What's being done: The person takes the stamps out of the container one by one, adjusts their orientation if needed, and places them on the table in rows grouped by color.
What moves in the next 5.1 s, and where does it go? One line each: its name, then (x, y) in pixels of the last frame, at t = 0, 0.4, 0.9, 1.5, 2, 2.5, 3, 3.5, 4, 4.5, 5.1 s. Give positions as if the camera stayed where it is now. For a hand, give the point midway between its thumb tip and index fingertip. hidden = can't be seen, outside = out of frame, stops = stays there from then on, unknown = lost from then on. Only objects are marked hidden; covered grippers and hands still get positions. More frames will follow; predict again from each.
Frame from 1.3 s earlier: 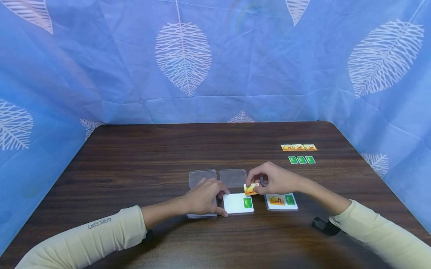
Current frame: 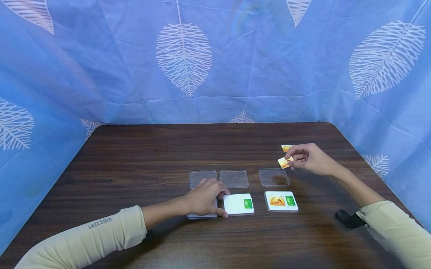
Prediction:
yellow-orange stamp: (286, 162) (296, 158) (308, 153) (313, 148) (319, 147) (324, 147) stops
right hand: (293, 162) (304, 156) (313, 153) (319, 149) (323, 148) (329, 146) stops

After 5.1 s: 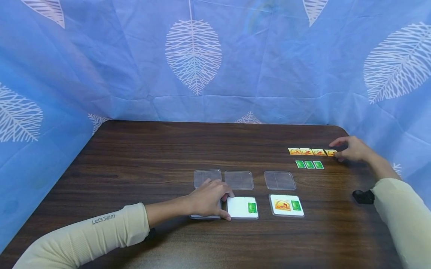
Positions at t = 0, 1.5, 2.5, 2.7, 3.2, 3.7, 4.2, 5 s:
right hand: (339, 151) (290, 168) (263, 191) (259, 194) (254, 200) (255, 201) (256, 203) (259, 203)

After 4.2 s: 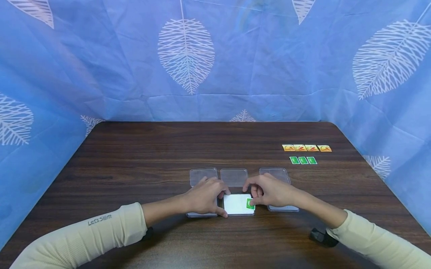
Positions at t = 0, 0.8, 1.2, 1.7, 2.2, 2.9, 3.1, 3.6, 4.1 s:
green stamp: (251, 203) (253, 204) (252, 201) (252, 196) (253, 195) (257, 192) (260, 189) (266, 184) (274, 179)
right hand: (252, 199) (255, 199) (258, 199) (255, 199) (256, 196) (262, 194) (264, 190) (272, 186) (279, 181)

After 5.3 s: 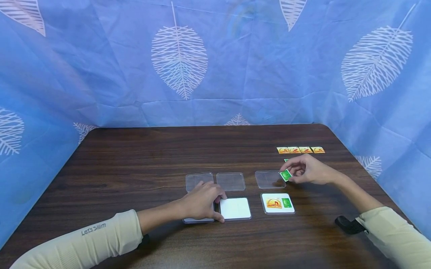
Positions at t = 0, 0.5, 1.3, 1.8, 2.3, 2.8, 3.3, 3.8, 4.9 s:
green stamp: (286, 175) (290, 173) (300, 169) (307, 166) (314, 162) stops
right hand: (291, 176) (296, 174) (306, 168) (313, 166) (320, 162) stops

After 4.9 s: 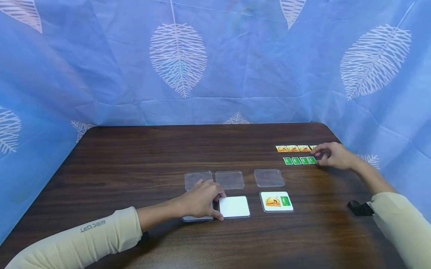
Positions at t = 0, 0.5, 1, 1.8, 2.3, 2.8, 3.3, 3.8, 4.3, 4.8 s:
left hand: (230, 209) (229, 209) (229, 209) (229, 209) (229, 209) (229, 210) (229, 210) (233, 204) (246, 200) (248, 204)
right hand: (319, 158) (304, 168) (290, 193) (290, 203) stops

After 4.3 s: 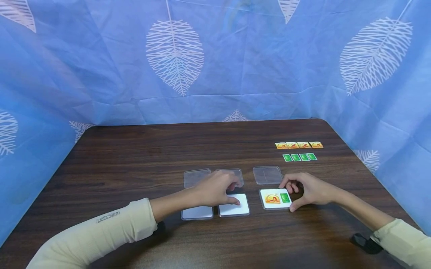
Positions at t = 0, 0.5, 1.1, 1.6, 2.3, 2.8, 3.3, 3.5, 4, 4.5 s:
left hand: (246, 197) (248, 201) (252, 201) (264, 199) (270, 201) stops
right hand: (289, 200) (290, 200) (289, 198) (289, 195) (289, 193) (282, 195) (279, 197) (278, 197) (280, 197) (287, 188)

